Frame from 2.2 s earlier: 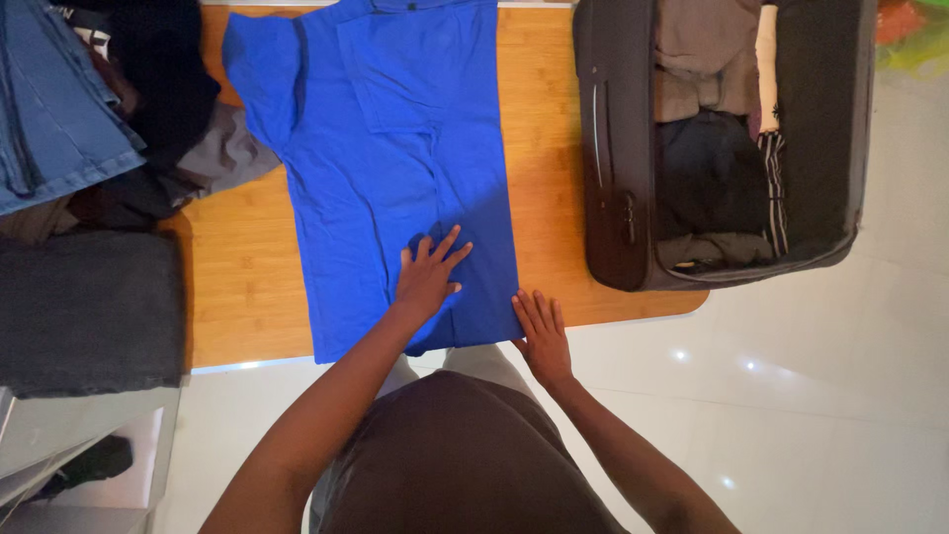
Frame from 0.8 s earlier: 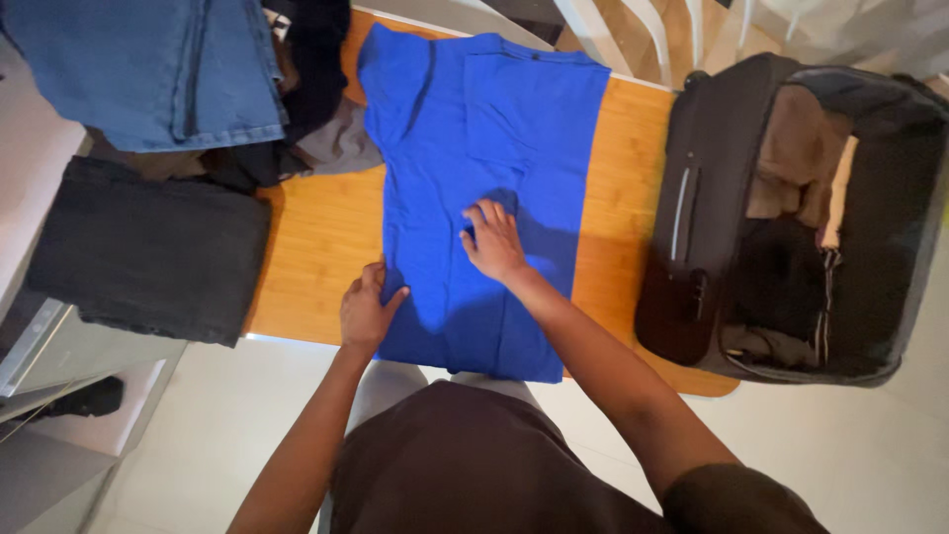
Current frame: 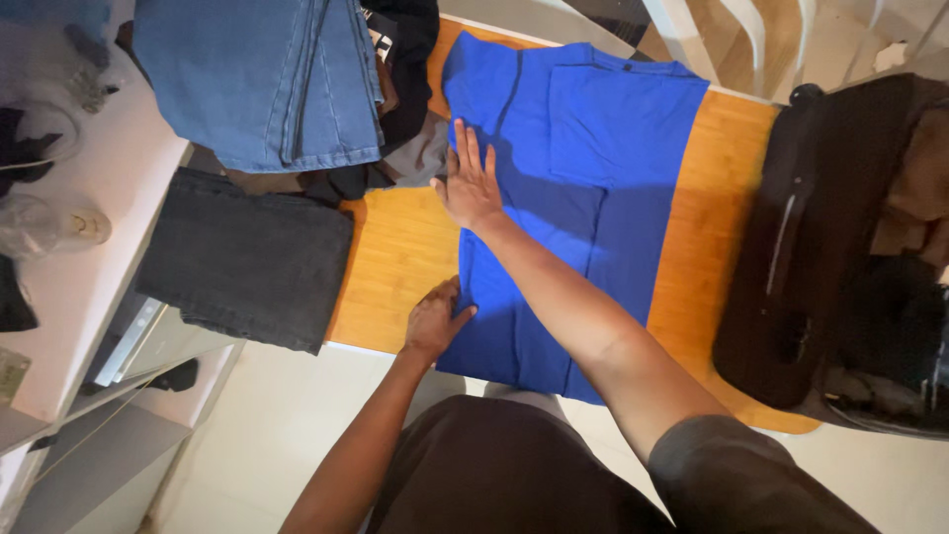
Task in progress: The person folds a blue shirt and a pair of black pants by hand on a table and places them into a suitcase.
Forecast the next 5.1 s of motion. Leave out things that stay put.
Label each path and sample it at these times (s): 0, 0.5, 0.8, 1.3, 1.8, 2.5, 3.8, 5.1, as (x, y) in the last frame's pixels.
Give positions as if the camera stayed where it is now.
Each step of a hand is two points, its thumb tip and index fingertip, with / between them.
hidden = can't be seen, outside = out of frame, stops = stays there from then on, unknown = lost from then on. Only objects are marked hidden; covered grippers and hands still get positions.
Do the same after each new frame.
blue shirt: (560, 217) (560, 217) (563, 224) (567, 220) (575, 221) (592, 213) (585, 202) (587, 206)
left hand: (474, 309)/(458, 286) (472, 313)/(457, 285) (472, 315)/(456, 294) (471, 350)/(462, 317) (491, 340)/(471, 305) (515, 344)/(506, 309) (529, 370)/(536, 321) (546, 382)/(554, 331)
right hand: (434, 182)/(453, 149) (438, 159)/(455, 111) (457, 139)/(474, 108) (488, 141)/(480, 125) (508, 143)/(523, 141) (612, 107)/(607, 99) (654, 106)/(662, 89) (690, 106)/(680, 110)

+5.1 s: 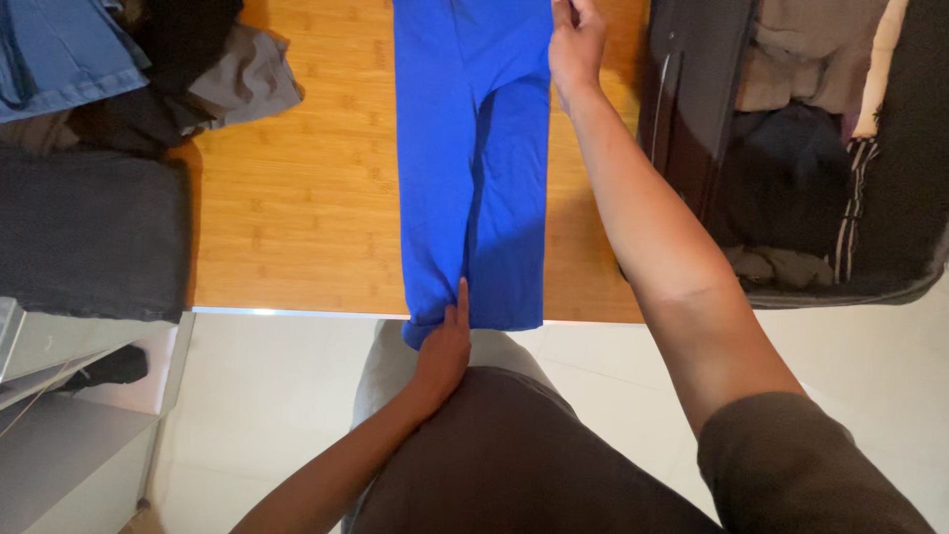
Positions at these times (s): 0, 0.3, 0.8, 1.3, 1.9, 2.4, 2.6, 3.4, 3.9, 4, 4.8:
left hand: (459, 337)/(457, 284) (458, 345)/(441, 312) (417, 352)/(423, 321) (425, 367)/(447, 344) (435, 360)/(456, 338) (444, 265)/(441, 228) (440, 244)/(426, 190) (461, 100)/(462, 53) (447, 85)/(405, 20) (433, 60)/(399, 8) (391, 31)/(390, 43)
right hand: outside/(550, 4) outside/(538, 12) (546, 2)/(539, 4) (547, 3)/(541, 0) (545, 6)/outside (539, 26)/outside (547, 33)/outside (539, 48)/outside (543, 51)/outside (545, 52)/outside (552, 29)/outside

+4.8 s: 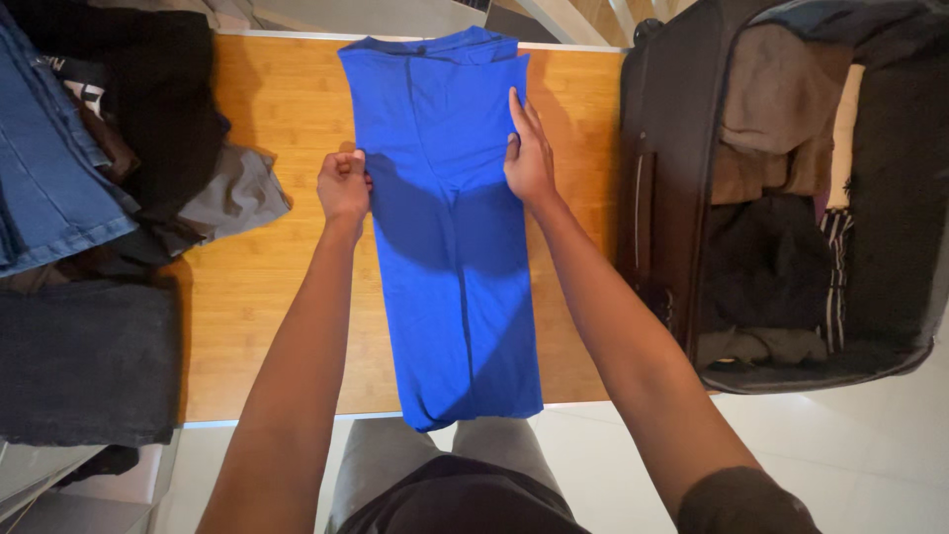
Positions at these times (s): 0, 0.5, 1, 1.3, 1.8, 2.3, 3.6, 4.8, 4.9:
blue shirt: (449, 230) (450, 235) (448, 235) (450, 238) (448, 234) (447, 233) (454, 254) (463, 257) (464, 256)
left hand: (360, 151)/(360, 161) (389, 185)/(360, 167) (367, 160)/(360, 155) (410, 177)/(402, 151) (386, 122)/(360, 106) (379, 124)/(353, 103) (396, 271)/(382, 269) (400, 278)/(392, 292) (400, 278)/(393, 289)
right hand: (517, 138)/(516, 91) (511, 136)/(512, 99) (422, 102)/(415, 60) (503, 138)/(504, 101) (501, 142)/(503, 98) (502, 140)/(510, 95) (381, 217)/(369, 176) (406, 127)/(398, 91) (401, 128)/(393, 88)

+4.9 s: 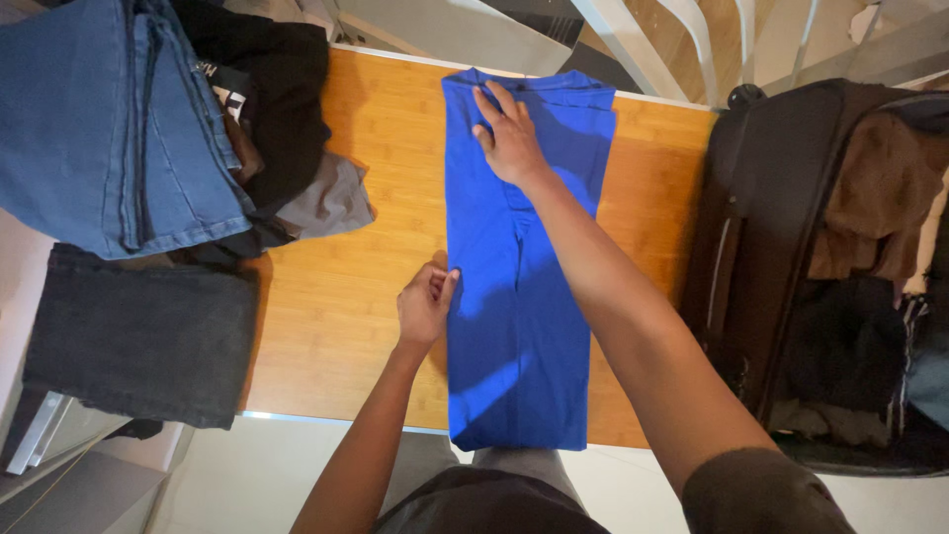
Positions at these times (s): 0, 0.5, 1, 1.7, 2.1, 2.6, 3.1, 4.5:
blue shirt: (520, 260) (499, 253) stops
left hand: (457, 272)/(447, 281) (484, 276)/(468, 240) (484, 301)/(470, 261) (483, 325)/(475, 281) (483, 325)/(476, 279) (481, 323)/(475, 277) (485, 327)/(482, 284) (468, 359)/(464, 314)
right hand: (479, 129)/(478, 91) (496, 217)/(508, 181) (508, 266)/(519, 231) (511, 302)/(519, 267) (513, 307)/(522, 272) (512, 307)/(523, 271) (511, 310)/(523, 273) (503, 341)/(509, 301)

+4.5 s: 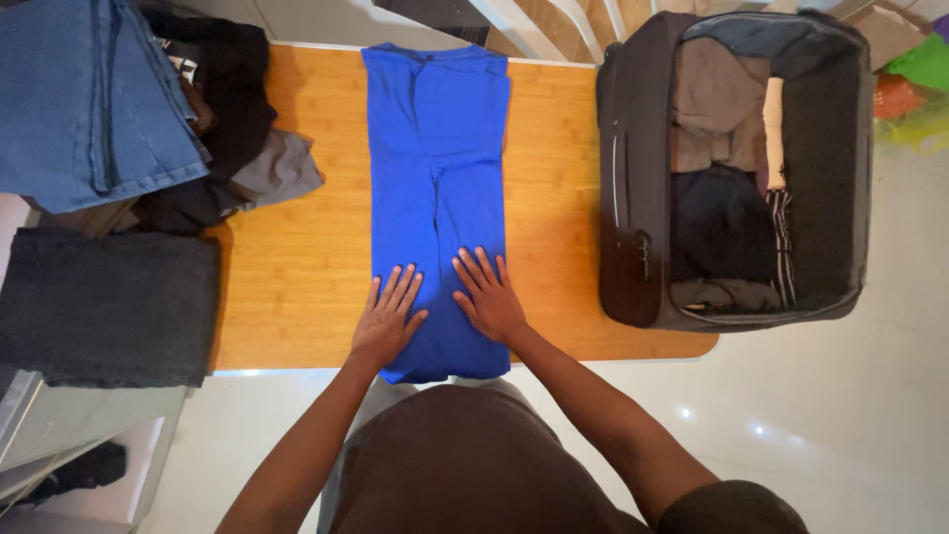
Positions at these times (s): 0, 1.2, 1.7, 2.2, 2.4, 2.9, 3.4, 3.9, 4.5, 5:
blue shirt: (439, 214) (439, 214) (439, 214) (439, 214) (439, 214) (439, 214) (439, 214) (444, 220) (441, 233) (441, 235)
left hand: (426, 314)/(418, 273) (430, 316)/(422, 276) (430, 315)/(421, 274) (431, 316)/(423, 276) (431, 317)/(423, 277) (403, 311)/(371, 282) (395, 312)/(380, 312) (413, 361)/(408, 347) (401, 353)/(404, 339) (401, 413)/(401, 396)
right hand: (456, 295)/(457, 259) (426, 218)/(420, 181) (442, 278)/(431, 246) (444, 327)/(435, 291) (444, 343)/(434, 305) (465, 309)/(478, 274) (483, 294)/(503, 287) (492, 318)/(488, 317) (481, 392)/(480, 363) (485, 399)/(486, 391)

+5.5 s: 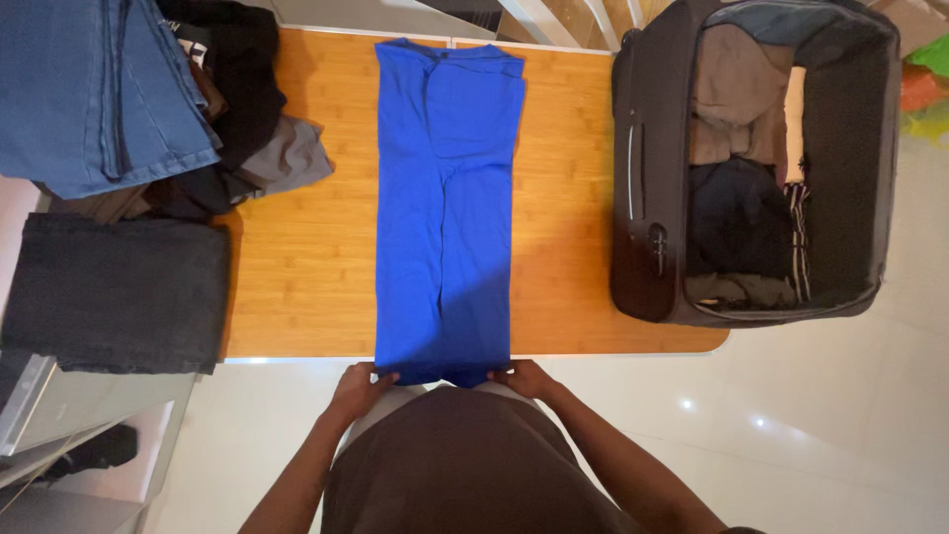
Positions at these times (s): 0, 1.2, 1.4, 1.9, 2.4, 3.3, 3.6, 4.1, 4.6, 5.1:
left hand: (396, 377)/(385, 375) (431, 327)/(420, 278) (431, 324)/(419, 275) (433, 317)/(419, 268) (430, 318)/(415, 269) (431, 307)/(421, 273) (436, 308)/(427, 269) (440, 284)/(436, 246) (437, 287)/(439, 251) (440, 287)/(443, 250)
right hand: (489, 374)/(494, 371) (458, 309)/(461, 269) (458, 306)/(461, 265) (457, 298)/(461, 257) (458, 297)/(461, 256) (461, 297)/(465, 257) (459, 299)/(463, 260) (461, 275)/(465, 239) (455, 228)/(456, 191) (458, 231)/(462, 196)

